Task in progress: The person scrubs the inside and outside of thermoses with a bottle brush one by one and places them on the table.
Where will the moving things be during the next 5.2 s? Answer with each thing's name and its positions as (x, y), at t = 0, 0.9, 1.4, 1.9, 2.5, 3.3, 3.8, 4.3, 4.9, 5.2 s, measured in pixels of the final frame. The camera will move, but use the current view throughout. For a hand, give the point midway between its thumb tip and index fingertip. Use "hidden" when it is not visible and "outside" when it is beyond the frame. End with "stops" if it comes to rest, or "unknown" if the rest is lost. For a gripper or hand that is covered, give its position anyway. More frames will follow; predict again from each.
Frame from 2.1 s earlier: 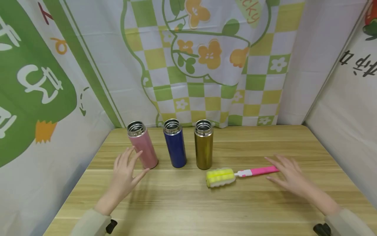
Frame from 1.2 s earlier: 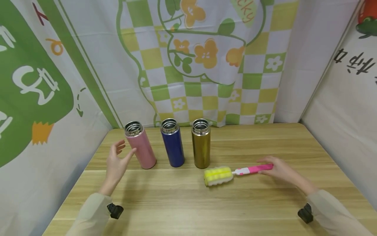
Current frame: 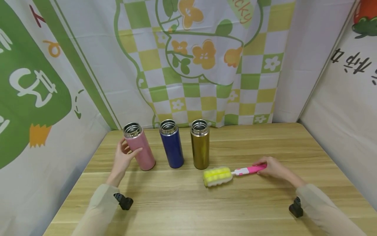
pink thermos: (140, 147) (138, 148) (136, 150) (143, 157) (167, 170) (191, 179) (197, 178) (199, 174) stops
bottle brush with pink handle and yellow sponge: (237, 172) (237, 169) (237, 168) (239, 164) (236, 161) (246, 149) (256, 133) (263, 117) (259, 112) (252, 112)
left hand: (130, 141) (131, 141) (130, 145) (138, 152) (161, 165) (185, 173) (191, 172) (193, 169) stops
right hand: (248, 168) (256, 166) (257, 164) (259, 156) (260, 151) (268, 127) (286, 107) (301, 91) (298, 82) (287, 80)

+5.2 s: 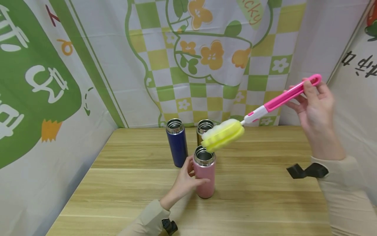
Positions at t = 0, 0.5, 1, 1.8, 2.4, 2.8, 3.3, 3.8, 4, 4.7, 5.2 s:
bottle brush with pink handle and yellow sponge: (260, 113) (247, 110) (235, 106) (227, 105) (218, 110) (211, 114) (204, 124) (201, 129) (201, 131) (201, 137) (202, 154)
right hand: (297, 81) (277, 71) (254, 62) (232, 68) (214, 78) (206, 83) (194, 96) (189, 103) (187, 106) (189, 112) (191, 130)

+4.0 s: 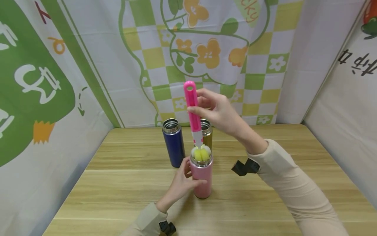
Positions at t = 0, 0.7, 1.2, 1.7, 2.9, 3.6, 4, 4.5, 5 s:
pink thermos: (201, 175) (202, 175) (202, 174) (202, 174) (201, 172) (193, 169) (195, 173) (194, 176) (192, 178)
bottle brush with pink handle and yellow sponge: (197, 132) (197, 138) (198, 155) (201, 160) (207, 159) (208, 160) (213, 163) (229, 158) (237, 156)
left hand: (195, 166) (195, 166) (195, 166) (195, 166) (195, 167) (189, 169) (189, 173) (188, 177) (187, 179)
right hand: (183, 106) (185, 113) (187, 131) (191, 139) (210, 139) (228, 144) (234, 147) (251, 140) (261, 136)

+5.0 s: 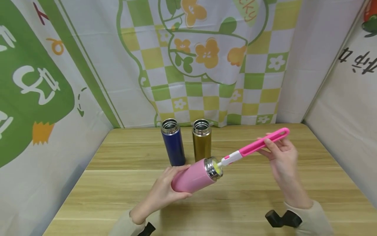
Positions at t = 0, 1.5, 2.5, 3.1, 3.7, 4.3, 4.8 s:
pink thermos: (191, 178) (187, 175) (197, 175) (199, 174) (197, 175) (194, 178) (194, 179)
bottle brush with pink handle and yellow sponge: (235, 156) (250, 149) (220, 161) (226, 160) (240, 155) (247, 154) (248, 155)
left hand: (186, 179) (185, 176) (192, 175) (196, 175) (193, 176) stops
right hand: (259, 136) (276, 131) (245, 143) (249, 142) (265, 136) (275, 135) (275, 136)

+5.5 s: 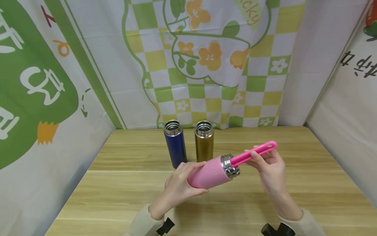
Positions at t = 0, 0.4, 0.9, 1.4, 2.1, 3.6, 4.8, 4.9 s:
pink thermos: (204, 175) (203, 176) (198, 177) (196, 179) (194, 179) (197, 177) (194, 181) (193, 181)
bottle brush with pink handle and yellow sponge: (226, 164) (232, 162) (240, 158) (246, 157) (248, 156) (219, 166) (247, 156) (250, 156)
left hand: (201, 176) (199, 177) (195, 178) (194, 179) (192, 179) (194, 176) (192, 180) (191, 181)
right hand: (247, 149) (255, 145) (266, 140) (273, 139) (276, 139) (242, 153) (273, 138) (275, 137)

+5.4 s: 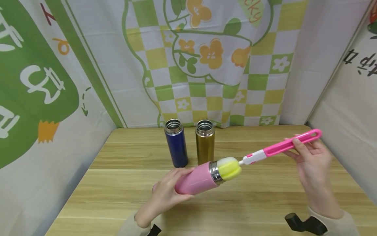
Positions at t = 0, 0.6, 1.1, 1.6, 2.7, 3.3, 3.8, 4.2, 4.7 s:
pink thermos: (190, 182) (181, 181) (175, 178) (177, 176) (182, 181) (183, 183) (182, 180) (180, 178) (180, 177)
bottle brush with pink handle and yellow sponge: (260, 155) (278, 147) (275, 150) (268, 153) (259, 142) (256, 140) (257, 144) (260, 151) (262, 153)
left hand: (189, 181) (180, 180) (174, 177) (175, 176) (180, 181) (183, 183) (181, 179) (180, 176) (178, 176)
right hand: (287, 137) (305, 133) (304, 134) (293, 134) (285, 126) (283, 126) (283, 129) (284, 131) (285, 134)

